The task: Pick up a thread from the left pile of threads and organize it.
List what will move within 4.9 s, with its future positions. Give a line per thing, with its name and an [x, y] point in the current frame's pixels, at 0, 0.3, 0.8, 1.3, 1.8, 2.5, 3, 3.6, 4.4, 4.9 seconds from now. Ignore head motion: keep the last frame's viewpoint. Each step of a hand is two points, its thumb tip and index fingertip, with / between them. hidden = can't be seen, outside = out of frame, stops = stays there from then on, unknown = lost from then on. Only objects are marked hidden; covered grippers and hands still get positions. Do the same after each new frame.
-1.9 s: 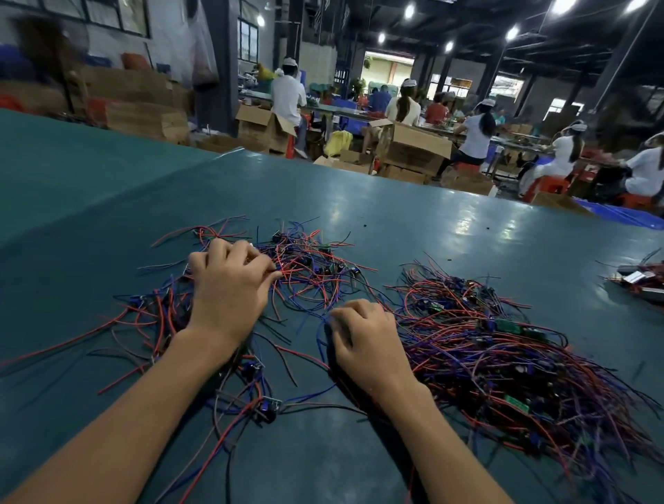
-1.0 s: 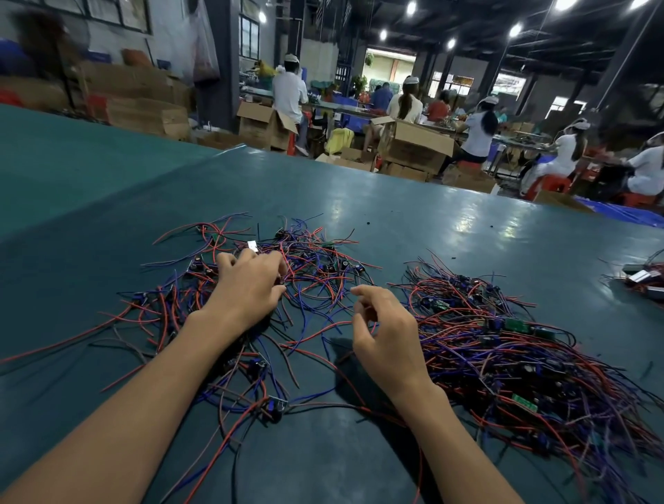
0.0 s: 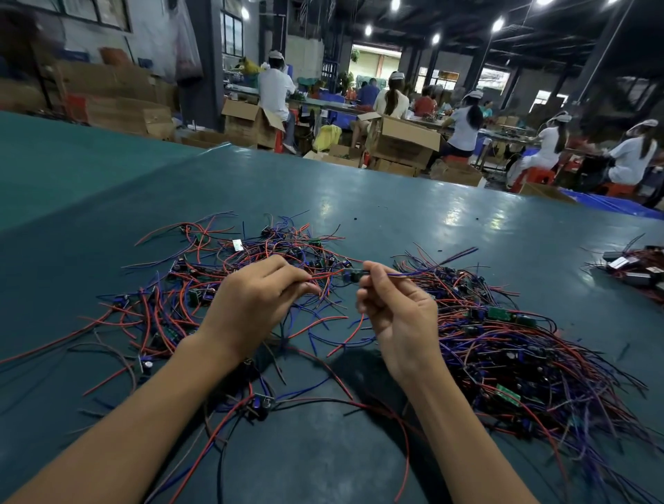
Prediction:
small circuit board with red and blue wires: [353, 275] [361, 276] [347, 283] [343, 285] [345, 272] [396, 273] [471, 234] [488, 310] [468, 313] hidden
left hand: [314, 284]/[307, 275] [266, 276]/[268, 254] [319, 282]/[324, 284] [317, 282]/[325, 295] [320, 282]/[332, 301] [330, 303]/[336, 325] [292, 272]/[286, 282] [245, 293]/[233, 272] [238, 278]/[230, 274] [248, 258]/[247, 260]
right hand: [371, 274]/[360, 269] [378, 272]/[368, 269] [367, 272]/[356, 273] [442, 255]/[425, 252] [355, 276]/[347, 283] [395, 267]/[398, 272] [473, 228]/[462, 229] [493, 307]/[481, 304] [472, 294]/[466, 287] [491, 306]/[493, 285]

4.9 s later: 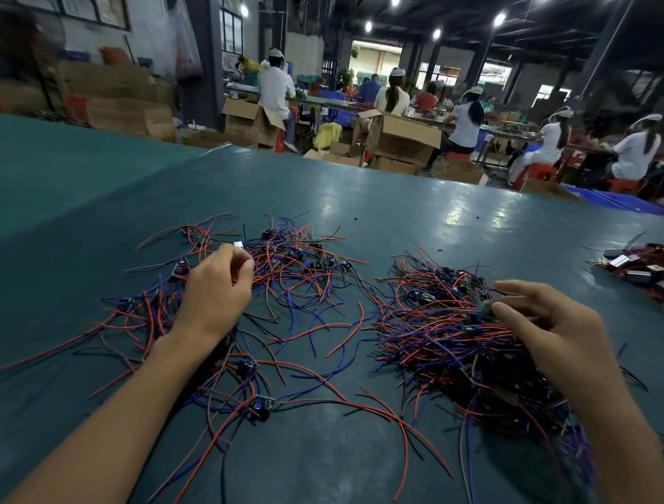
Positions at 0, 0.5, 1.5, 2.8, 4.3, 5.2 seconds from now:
tangled pile of red and blue wired modules: [237, 284] [239, 286] [265, 281] [291, 261] [287, 256] [287, 256]
small green circuit board with wires: hidden hidden hidden hidden [371, 286] [362, 266]
left hand: [250, 261]/[248, 263] [270, 288]/[267, 272] [247, 251]/[234, 239] [304, 299]/[275, 254] [315, 297]/[320, 277] [323, 283]/[327, 275]
right hand: [491, 309]/[492, 288] [353, 291]/[345, 282] [315, 310]/[327, 308] [297, 270]/[301, 261] [373, 287]/[377, 290] [367, 262]/[356, 270]

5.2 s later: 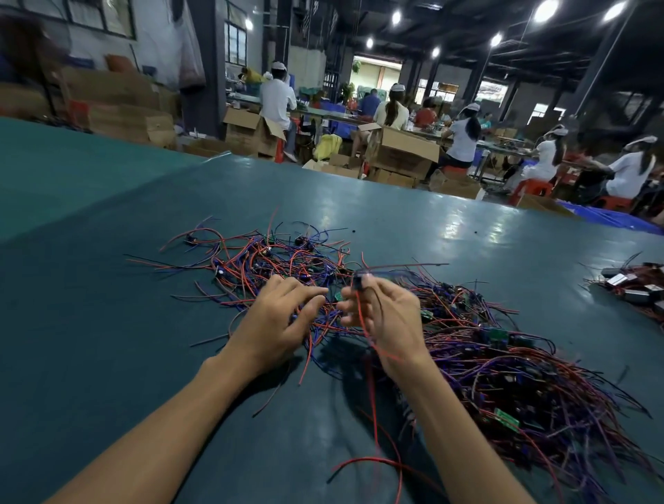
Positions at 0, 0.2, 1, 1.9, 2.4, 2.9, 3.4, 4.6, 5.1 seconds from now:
small green circuit board with wires: [358, 282] [334, 297] [329, 325] [321, 311] [275, 272] [297, 289] [313, 290] [503, 338] [505, 339]
left hand: [318, 298]/[322, 289] [330, 301]/[343, 285] [284, 268]/[290, 275] [318, 291]/[335, 308] [262, 255]/[283, 264] [287, 273]/[308, 279] [306, 293]/[313, 265] [313, 304]/[317, 297] [275, 273]/[277, 281]
right hand: [364, 277]/[352, 285] [339, 291]/[329, 299] [322, 319]/[332, 333] [312, 315]/[297, 340] [294, 345]/[287, 371] [300, 338]/[274, 352] [318, 325]/[305, 325] [552, 365]/[538, 350] [358, 295]/[341, 279]

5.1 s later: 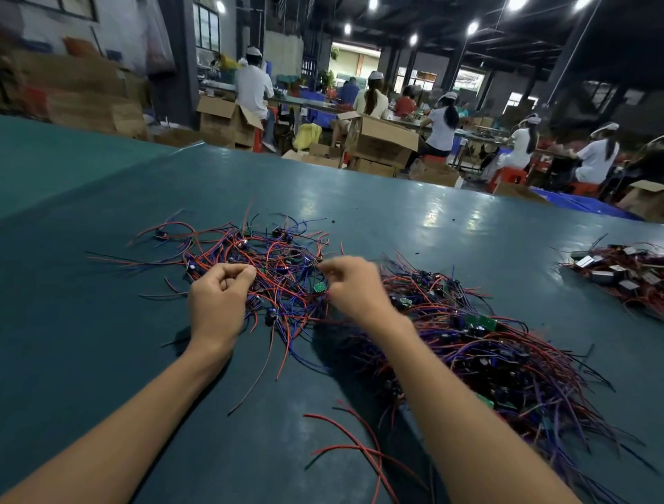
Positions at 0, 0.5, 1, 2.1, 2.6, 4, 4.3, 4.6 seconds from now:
small green circuit board with wires: [320, 287] [326, 286] [359, 213] [401, 211] [430, 248] hidden hidden hidden
small circuit board with red and blue wires: hidden hidden hidden hidden hidden [325, 262] [326, 286] [319, 290]
left hand: [250, 266]/[253, 273] [255, 268]/[257, 273] [268, 270]/[271, 272] [280, 272]/[293, 295] [219, 266]/[221, 263] [261, 269]/[272, 261] [266, 272]/[256, 252] [291, 282]/[274, 304]
right hand: [338, 285]/[320, 270] [325, 282]/[324, 280] [360, 223]/[345, 223] [398, 225]/[390, 221] [433, 265]/[432, 261] [326, 262]/[324, 259] [314, 295]/[321, 281] [323, 287]/[312, 286]

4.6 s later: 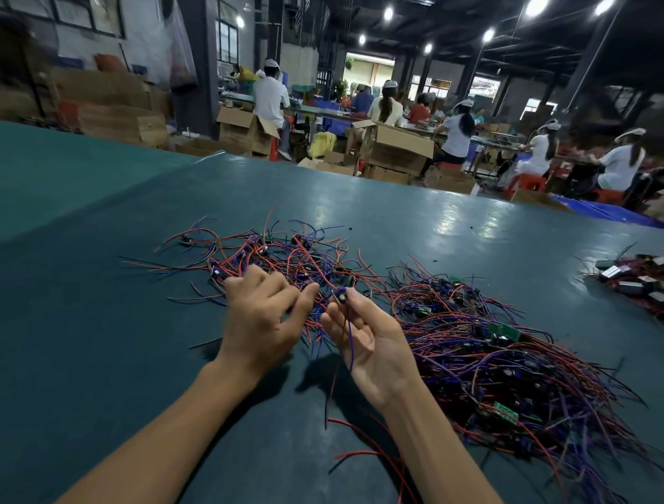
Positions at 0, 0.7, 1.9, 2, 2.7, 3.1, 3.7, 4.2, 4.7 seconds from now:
small circuit board with red and blue wires: [341, 296] [303, 332] [297, 284] [287, 277] [277, 269] [293, 276] [276, 268] [292, 275] [375, 298]
left hand: [313, 288]/[296, 310] [296, 275]/[304, 280] [295, 272]/[311, 286] [283, 266]/[298, 277] [267, 267]/[288, 271] [291, 275]/[311, 272] [275, 269]/[300, 257] [291, 266]/[295, 261] [303, 287]/[307, 286]
right hand: [345, 294]/[334, 292] [303, 338]/[308, 325] [306, 318]/[297, 336] [307, 319]/[298, 337] [307, 315]/[289, 337] [307, 318]/[284, 328] [305, 319]/[289, 328] [292, 326]/[282, 352] [445, 278]/[442, 307]

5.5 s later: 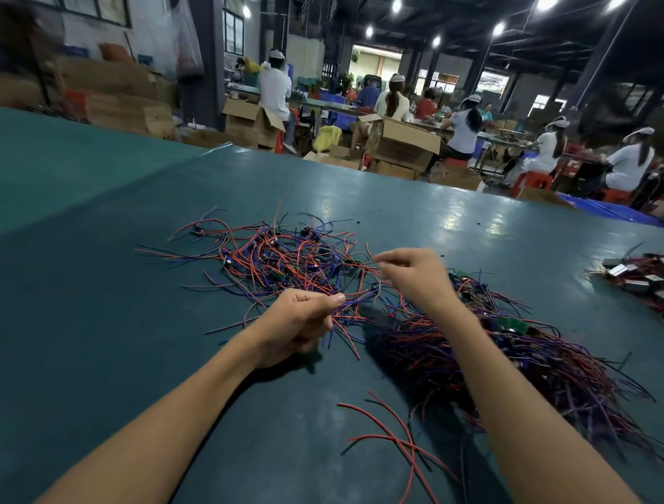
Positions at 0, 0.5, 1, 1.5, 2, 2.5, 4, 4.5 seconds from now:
small circuit board with blue and dark wires: [376, 287] [387, 288] [426, 215] [362, 280] [336, 306] [432, 260] hidden hidden
small circuit board with red and blue wires: hidden hidden hidden hidden hidden hidden [355, 248] [409, 250]
left hand: [345, 298]/[320, 323] [343, 293]/[320, 320] [339, 289]/[336, 312] [344, 293]/[351, 278] [331, 285]/[340, 281] [293, 261]/[305, 270] [317, 271]/[329, 286] [318, 272]/[330, 287]
right hand: [383, 268]/[374, 262] [385, 294]/[394, 292] [434, 217]/[424, 211] [367, 288]/[362, 285] [340, 304]/[329, 309] [418, 269]/[430, 262] [371, 262]/[368, 252] [429, 263]/[418, 253]

